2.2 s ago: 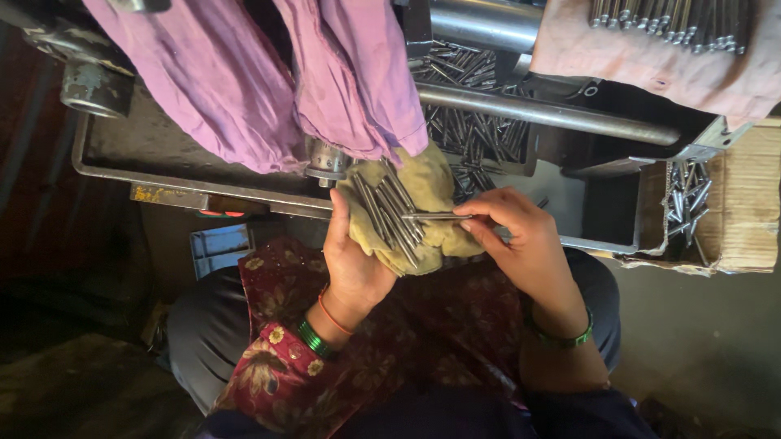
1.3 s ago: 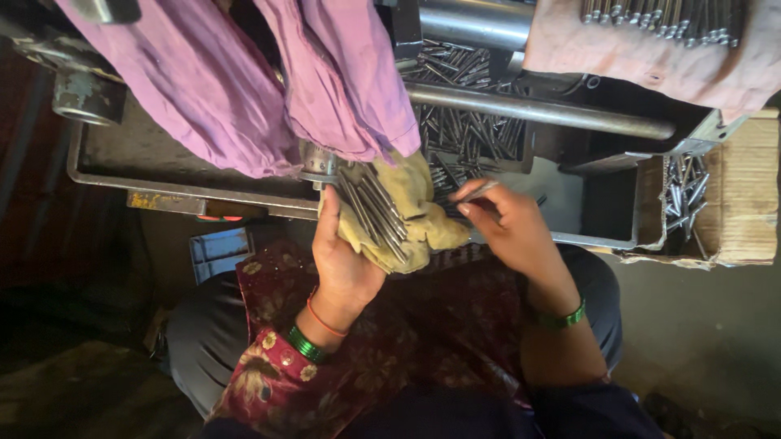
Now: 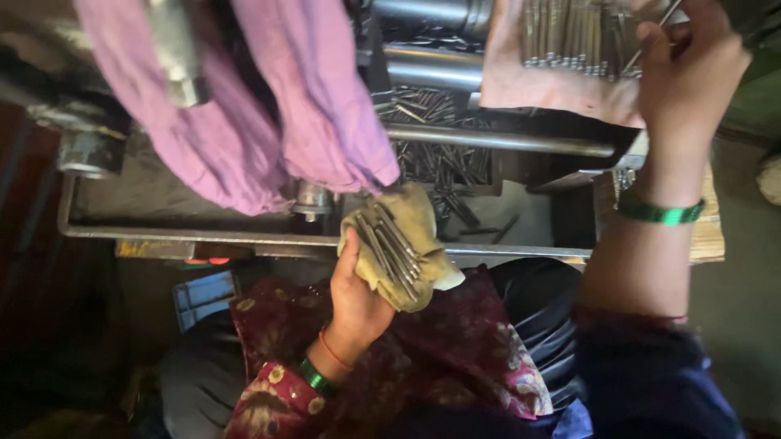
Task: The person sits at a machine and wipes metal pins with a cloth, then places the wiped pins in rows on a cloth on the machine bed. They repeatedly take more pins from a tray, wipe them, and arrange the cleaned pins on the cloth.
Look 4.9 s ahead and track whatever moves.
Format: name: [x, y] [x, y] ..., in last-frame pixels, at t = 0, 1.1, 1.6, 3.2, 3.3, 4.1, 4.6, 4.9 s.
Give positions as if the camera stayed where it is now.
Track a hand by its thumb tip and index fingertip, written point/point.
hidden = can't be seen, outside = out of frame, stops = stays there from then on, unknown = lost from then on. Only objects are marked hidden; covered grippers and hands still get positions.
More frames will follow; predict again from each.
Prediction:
yellow wiping cloth: [399, 244] [408, 261] [409, 260] [404, 259] [398, 256] [383, 240] stops
bunch of steel pins: [389, 250] [411, 263] hidden [389, 258] [385, 253] [388, 237] [381, 236] [367, 234]
steel pin: hidden [421, 251] [426, 229] hidden hidden hidden hidden hidden
steel pin: hidden hidden hidden hidden hidden hidden [395, 251] [418, 252]
left hand: [349, 231]/[383, 210] [383, 242]/[417, 245] [410, 249]/[415, 237] [346, 232]/[384, 214] [335, 224]/[380, 205] [325, 231]/[374, 204] [318, 234]/[364, 206] [311, 236]/[349, 202]
right hand: [655, 43]/[674, 6] [420, 232]/[420, 224] [436, 204]/[433, 202] [584, 109]/[587, 112] [493, 186]/[496, 177] [441, 256]/[428, 210] [421, 276]/[423, 253] [437, 258]/[436, 245]

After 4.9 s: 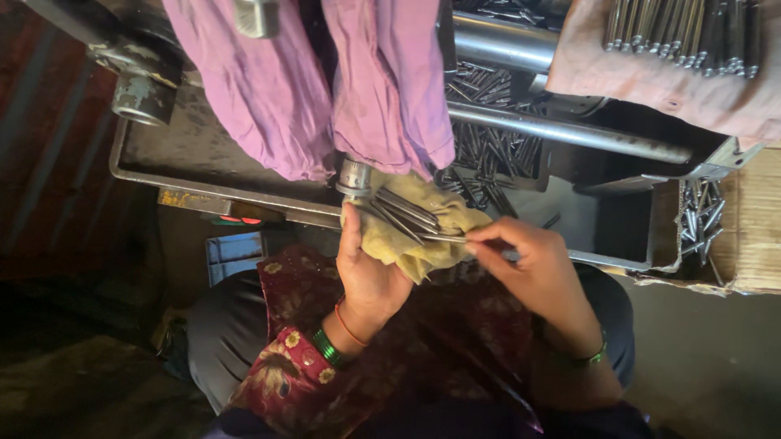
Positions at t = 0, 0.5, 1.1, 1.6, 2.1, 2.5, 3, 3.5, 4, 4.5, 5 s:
yellow wiping cloth: [412, 224] [400, 222] [420, 230] [421, 230] [422, 228] [423, 226] [418, 227] [420, 223] [423, 221] [426, 217] [419, 216]
bunch of steel pins: [402, 213] [392, 214] [416, 228] [416, 226] [414, 226] [416, 225] [415, 228] [418, 224] [415, 215] [424, 223] [422, 224]
steel pin: [451, 239] [445, 245] [515, 86] outside outside outside outside hidden hidden hidden hidden
left hand: [344, 209]/[387, 179] [342, 209]/[380, 177] [373, 207]/[421, 187] [377, 206]/[421, 188] [378, 207]/[421, 189] [380, 207]/[415, 185] [383, 209]/[417, 189] [386, 207]/[417, 187] [372, 199]/[414, 176] [369, 197]/[417, 173] [383, 215]/[429, 198]
right hand: [470, 248]/[471, 234] [450, 252]/[456, 239] [510, 94]/[517, 52] outside outside outside outside outside [480, 176]/[469, 142] [470, 205]/[458, 204] [408, 239]/[425, 239]

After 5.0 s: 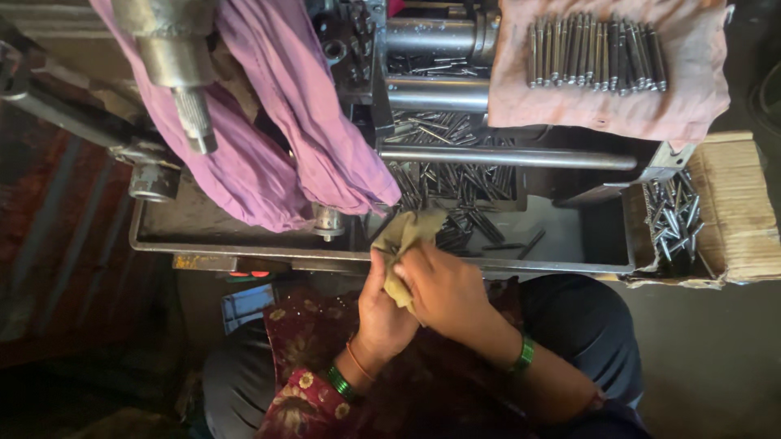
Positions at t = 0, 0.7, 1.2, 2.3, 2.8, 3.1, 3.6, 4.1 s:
yellow wiping cloth: [404, 249] [408, 265] [418, 261] [437, 284] [445, 285] [445, 283] [440, 279] [424, 269]
bunch of steel pins: [408, 256] [408, 256] [423, 259] [448, 285] [445, 287] [437, 284] [427, 277] [411, 268]
pair of steel pins: hidden hidden hidden [457, 282] [463, 289] [467, 266] [456, 254] [481, 212]
steel pin: hidden hidden [401, 265] [424, 277] [426, 275] [421, 271] [410, 266] [396, 259]
left hand: [371, 252]/[412, 231] [372, 253]/[417, 244] [357, 247]/[411, 224] [388, 256]/[438, 252] [392, 253]/[440, 253] [390, 250]/[434, 245] [389, 248]/[428, 241] [376, 246]/[405, 234]
right hand: [396, 272]/[412, 269] [419, 248]/[427, 249] [461, 228]/[465, 229] [452, 287]/[455, 254] [469, 262]/[470, 257] [484, 241]/[489, 243] [477, 234]/[480, 237] [517, 216]/[512, 208]

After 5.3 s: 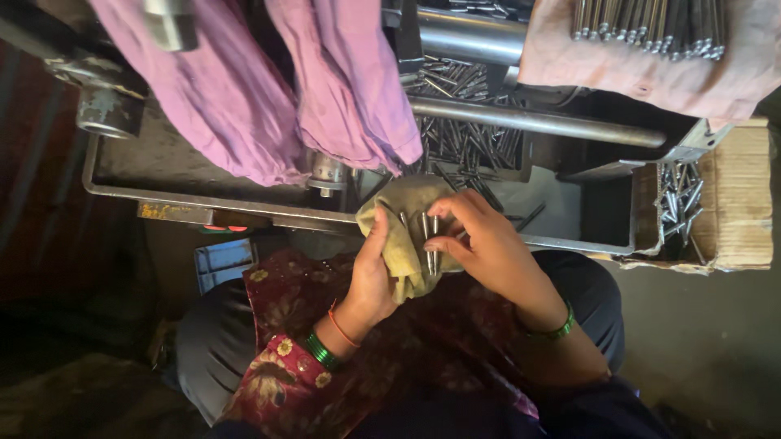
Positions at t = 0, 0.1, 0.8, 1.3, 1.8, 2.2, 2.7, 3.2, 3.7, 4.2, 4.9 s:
yellow wiping cloth: [406, 229] [406, 232] [419, 234] [429, 246] [393, 230] [417, 234] [416, 225] [395, 217] [393, 215] [390, 215] [360, 221]
pair of steel pins: [431, 243] [432, 244] [442, 241] [463, 208] [413, 205] outside hidden hidden hidden hidden hidden
steel pin: [405, 226] [406, 226] [402, 224] hidden hidden hidden hidden [386, 222] [381, 220] [392, 219] [397, 236]
left hand: [376, 211]/[418, 202] [380, 212]/[419, 204] [381, 214]/[417, 219] [383, 210]/[425, 206] [344, 195]/[387, 187] [362, 202]/[405, 193] [357, 204]/[402, 189] [323, 213]/[389, 195] [319, 212]/[379, 193] [327, 212]/[379, 192] [299, 208]/[339, 190]
right hand: [427, 246]/[431, 209] [427, 247]/[431, 211] [450, 219]/[452, 215] [493, 185]/[492, 182] [427, 245]/[421, 234] [670, 42]/[650, 10] [480, 177]/[477, 165] [408, 259]/[415, 240] [410, 252]/[411, 234] [421, 239]/[427, 226] [411, 246]/[417, 235]

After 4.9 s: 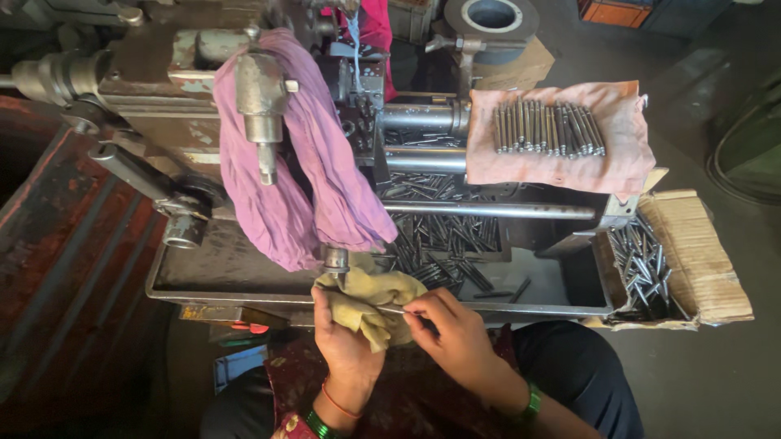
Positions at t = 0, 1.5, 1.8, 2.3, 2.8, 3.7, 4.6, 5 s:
yellow wiping cloth: [366, 304] [387, 309] [384, 306] [383, 305] [382, 308] [387, 308] stops
steel pin: [397, 311] hidden hidden [410, 102] [382, 94] hidden hidden hidden
left hand: [315, 296]/[347, 279] [347, 289]/[379, 280] [345, 287]/[374, 279] [345, 287]/[371, 278] [341, 287]/[370, 277] [347, 286]/[376, 277] [354, 281]/[383, 274] [357, 278]/[385, 273]
right hand: [410, 320]/[413, 308] [372, 93]/[378, 107] [367, 95]/[374, 97] [427, 85]/[427, 95] [410, 89]/[400, 85] [392, 88]/[367, 84] [507, 105]/[525, 95] [512, 125]/[516, 112]

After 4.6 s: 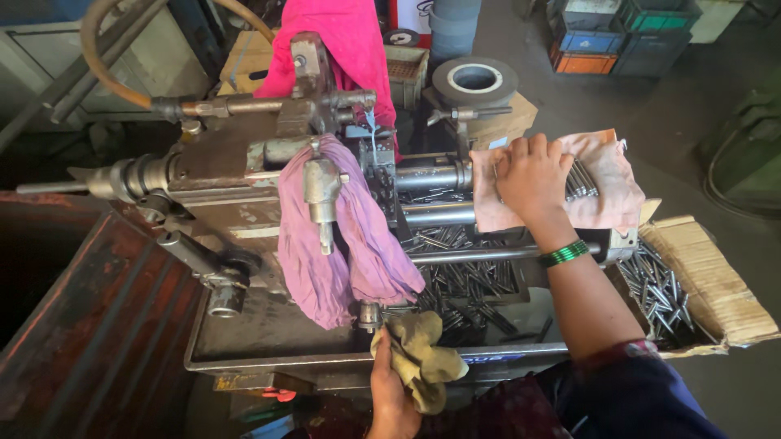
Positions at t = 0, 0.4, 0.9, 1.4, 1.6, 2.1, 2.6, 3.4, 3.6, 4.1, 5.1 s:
yellow wiping cloth: [421, 357] [418, 354] [423, 363] [431, 363] [440, 368] [456, 370] [468, 372] [410, 354] [430, 355] [411, 357] [409, 334]
left hand: [381, 335]/[407, 326] [383, 332]/[409, 325] [437, 360]/[438, 356] [416, 368]/[409, 349] [405, 379]/[414, 349] [430, 409]/[446, 367] [435, 380]/[436, 334] [383, 340]/[377, 315] [399, 340]/[399, 323] [395, 346]/[398, 322] [407, 343]/[389, 307]
right hand: [503, 159]/[517, 149] [511, 178]/[512, 166] [447, 347]/[437, 335] [442, 384]/[446, 357] [452, 377]/[454, 353] [472, 351]/[462, 334] [476, 355]/[479, 343] [472, 382]/[449, 355] [497, 337]/[472, 319] [429, 361]/[410, 351] [432, 388]/[419, 346]

